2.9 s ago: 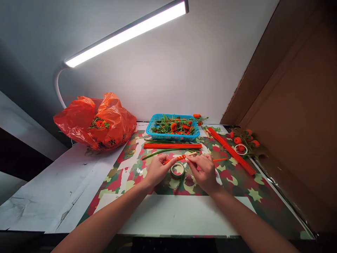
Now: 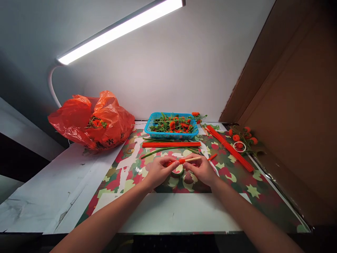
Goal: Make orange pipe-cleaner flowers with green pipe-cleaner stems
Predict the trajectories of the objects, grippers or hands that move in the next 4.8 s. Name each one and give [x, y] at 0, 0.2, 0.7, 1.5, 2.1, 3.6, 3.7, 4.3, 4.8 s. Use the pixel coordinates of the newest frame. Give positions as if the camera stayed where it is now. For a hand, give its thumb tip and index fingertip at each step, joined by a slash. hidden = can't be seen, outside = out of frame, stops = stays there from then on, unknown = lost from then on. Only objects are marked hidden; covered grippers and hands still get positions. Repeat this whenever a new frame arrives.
orange pipe cleaner: [182, 162] [183, 162] [182, 162] [184, 166] [183, 171] stops
thin wooden stick: [187, 160] [187, 162] [187, 162] [188, 166] [185, 172] hidden hidden hidden hidden
left hand: [180, 162]/[180, 166] [179, 163]/[179, 164] [180, 164]/[178, 166] [179, 166]/[177, 166] [182, 174]/[178, 171] [180, 170]/[175, 169] stops
right hand: [183, 164]/[181, 163] [184, 164]/[182, 164] [183, 164]/[185, 162] [188, 162]/[183, 166] [184, 174]/[185, 177] [183, 170]/[184, 173] stops

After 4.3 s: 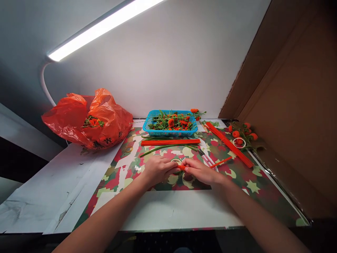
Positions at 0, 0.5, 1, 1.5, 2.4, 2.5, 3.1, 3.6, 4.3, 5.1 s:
orange pipe cleaner: [182, 167] [182, 166] [181, 159] [179, 161] [176, 162] [176, 162] [176, 159] [179, 158] [179, 163] [180, 152]
thin wooden stick: hidden hidden [179, 157] [177, 159] [175, 162] [175, 163] [175, 159] [178, 158] [180, 155] [182, 152]
left hand: [179, 168]/[174, 167] [179, 167]/[174, 168] [170, 156]/[170, 146] [171, 156]/[171, 158] [167, 163]/[163, 162] [167, 164]/[162, 163] [169, 159]/[167, 159] [170, 159]/[172, 161] [178, 165]/[177, 169] [169, 155]/[167, 160]
right hand: [181, 169]/[183, 171] [183, 168]/[182, 170] [185, 163]/[184, 164] [183, 166]/[185, 168] [187, 161]/[180, 162] [187, 162]/[180, 163] [187, 159]/[181, 161] [188, 158]/[185, 162] [185, 165]/[181, 168] [191, 150]/[191, 145]

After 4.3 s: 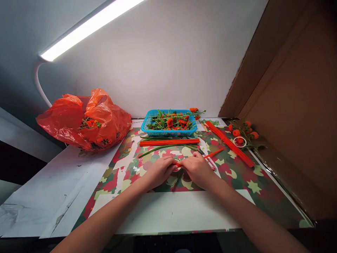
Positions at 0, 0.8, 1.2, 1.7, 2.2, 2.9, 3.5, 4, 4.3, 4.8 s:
orange pipe cleaner: [178, 164] [178, 152] [180, 154] [180, 160] [178, 168] [178, 165] [177, 158] [176, 170] [176, 171] [177, 166]
thin wooden stick: [179, 156] [181, 152] [182, 153] [186, 159] [185, 167] [182, 165] [182, 157] [182, 172] [180, 172] [181, 165]
left hand: [177, 165]/[177, 170] [167, 156]/[166, 160] [170, 158]/[168, 162] [174, 161]/[167, 168] [173, 167]/[166, 177] [175, 163]/[165, 174] [174, 156]/[163, 167] [175, 163]/[160, 171] [174, 166]/[157, 169] [174, 160]/[159, 167]
right hand: [184, 165]/[180, 169] [190, 151]/[190, 145] [187, 155]/[187, 151] [187, 163]/[187, 159] [185, 168]/[184, 170] [185, 160]/[186, 165] [184, 161]/[181, 162] [180, 171]/[181, 177] [180, 167]/[184, 173] [183, 161]/[184, 165]

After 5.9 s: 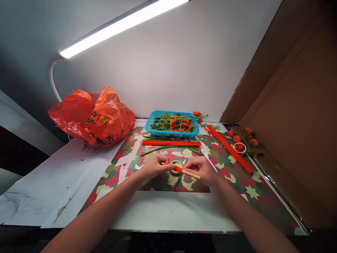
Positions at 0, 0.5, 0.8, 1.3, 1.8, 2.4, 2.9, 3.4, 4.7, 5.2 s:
orange pipe cleaner: [178, 169] [178, 167] [178, 162] [178, 159] [177, 159] [178, 166] [179, 159] [176, 157] [176, 162] [175, 159]
thin wooden stick: [183, 171] [182, 169] [182, 162] [182, 159] [182, 158] [182, 167] [183, 159] [181, 157] [180, 164] [179, 159]
left hand: [176, 166]/[160, 168] [177, 165]/[158, 164] [176, 160]/[158, 164] [175, 156]/[159, 164] [174, 155]/[162, 165] [177, 163]/[158, 164] [174, 155]/[160, 164] [171, 150]/[164, 163] [167, 154]/[158, 163] [165, 151]/[157, 161]
right hand: [181, 170]/[182, 174] [182, 163]/[186, 170] [185, 160]/[186, 165] [184, 162]/[182, 166] [185, 164]/[181, 165] [185, 163]/[187, 168] [186, 158]/[187, 164] [186, 161]/[183, 161] [186, 158]/[187, 163] [184, 162]/[184, 167]

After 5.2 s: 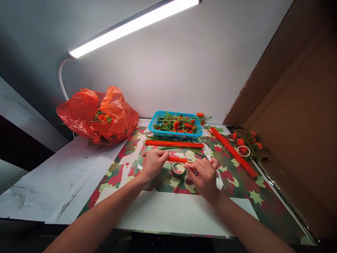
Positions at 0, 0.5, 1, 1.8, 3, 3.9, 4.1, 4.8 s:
orange pipe cleaner: [178, 160] [178, 159] [180, 168] [179, 164] [179, 157] [182, 159] [184, 160] [184, 162]
thin wooden stick: [182, 160] [184, 160] [184, 169] [182, 166] [183, 157] [185, 159] [186, 159] [186, 161]
left hand: [169, 151]/[160, 161] [172, 154]/[163, 162] [171, 157]/[162, 165] [170, 154]/[161, 163] [171, 150]/[163, 162] [179, 163]/[179, 155] [180, 163]/[181, 162] [183, 166]/[177, 172]
right hand: [187, 163]/[187, 169] [189, 164]/[186, 165] [188, 168]/[190, 172] [189, 160]/[191, 167] [189, 160]/[189, 161] [191, 158]/[189, 160] [190, 160]/[188, 162] [188, 162]/[186, 163]

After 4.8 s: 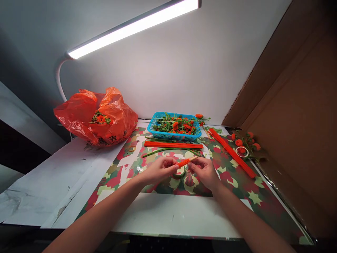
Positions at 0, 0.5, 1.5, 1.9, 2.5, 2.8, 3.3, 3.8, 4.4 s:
orange pipe cleaner: [183, 163] [183, 163] [184, 161] [184, 162] [184, 163] [186, 165] [185, 166] [186, 169] [183, 180]
thin wooden stick: [185, 162] [185, 162] [186, 161] [186, 160] [186, 162] [184, 165] [184, 166] [185, 171] [183, 182]
left hand: [183, 167]/[177, 173] [182, 169]/[178, 172] [184, 167]/[179, 168] [184, 166]/[179, 170] [177, 167]/[178, 170] [178, 168]/[176, 173] [182, 167]/[178, 178] [183, 172]/[184, 177] [186, 183]/[183, 184]
right hand: [187, 163]/[185, 164] [187, 162]/[185, 164] [188, 161]/[187, 163] [188, 161]/[187, 163] [189, 160]/[193, 166] [190, 160]/[195, 167] [188, 158]/[194, 167] [189, 158]/[197, 168] [186, 161]/[193, 170]

